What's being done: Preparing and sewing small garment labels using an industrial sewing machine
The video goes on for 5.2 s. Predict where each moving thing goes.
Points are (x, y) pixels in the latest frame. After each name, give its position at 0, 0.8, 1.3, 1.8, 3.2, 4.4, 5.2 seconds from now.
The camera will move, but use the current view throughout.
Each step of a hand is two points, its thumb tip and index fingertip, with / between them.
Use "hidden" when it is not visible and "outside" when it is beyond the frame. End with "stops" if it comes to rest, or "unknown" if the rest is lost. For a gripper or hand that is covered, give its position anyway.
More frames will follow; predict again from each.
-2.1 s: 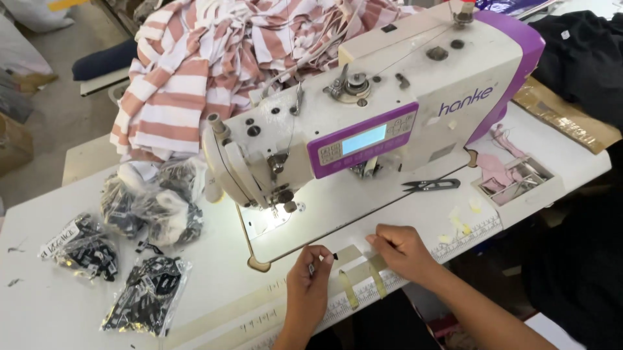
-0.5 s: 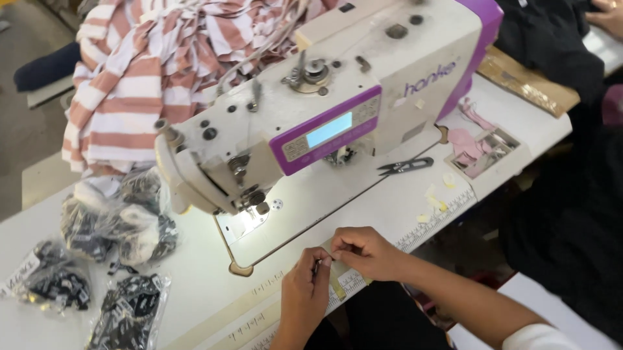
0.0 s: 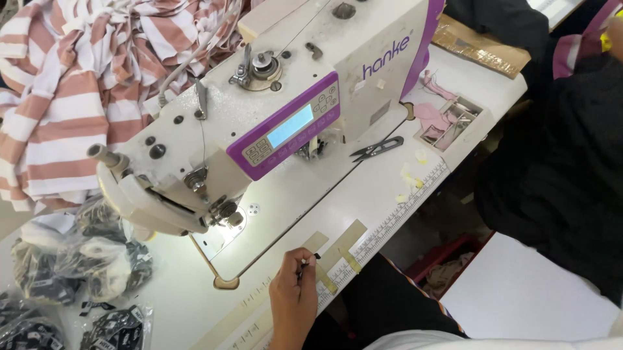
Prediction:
long black label with white lettering: (301, 270) (295, 267) (293, 266) (293, 267) (292, 266) (284, 270) (288, 270)
small black size tag: (316, 256) (311, 253) (310, 251) (309, 251) (310, 251) (297, 249) (301, 252)
left hand: (309, 263)/(314, 266) (304, 257)/(308, 261) (303, 254)/(306, 258) (302, 254)/(306, 256) (303, 253)/(307, 254) (296, 257)/(297, 256) (299, 256)/(303, 257)

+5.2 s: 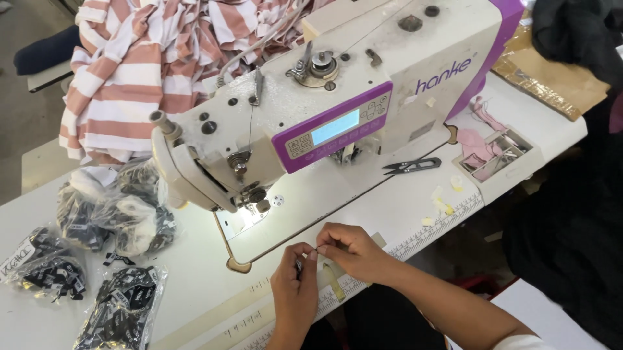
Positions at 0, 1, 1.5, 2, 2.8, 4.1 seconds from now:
long black label with white lettering: (299, 265) (284, 265) (290, 264) (288, 266) (273, 250) (252, 231)
small black size tag: (315, 251) (313, 248) (311, 249) (311, 249) (304, 262) (261, 226)
left hand: (312, 254)/(316, 256) (293, 256)/(298, 250) (299, 255)/(302, 256) (302, 257)/(301, 252) (275, 267)/(273, 237) (250, 233)/(250, 221)
right hand: (319, 247)/(324, 255) (321, 243)/(318, 248) (321, 246)/(317, 247) (321, 244)/(319, 249) (307, 256)/(309, 259) (266, 223)/(265, 225)

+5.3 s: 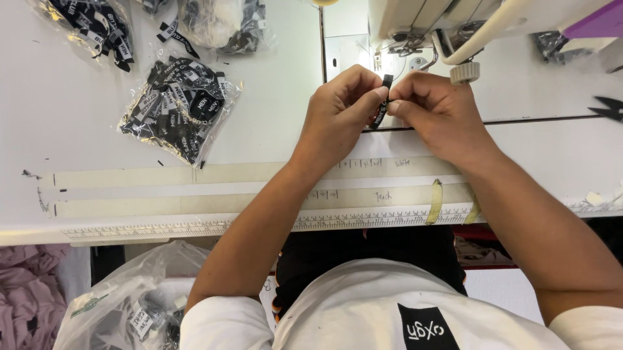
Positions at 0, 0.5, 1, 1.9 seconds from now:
right hand: (392, 101)/(390, 107) (397, 95)/(394, 100) stops

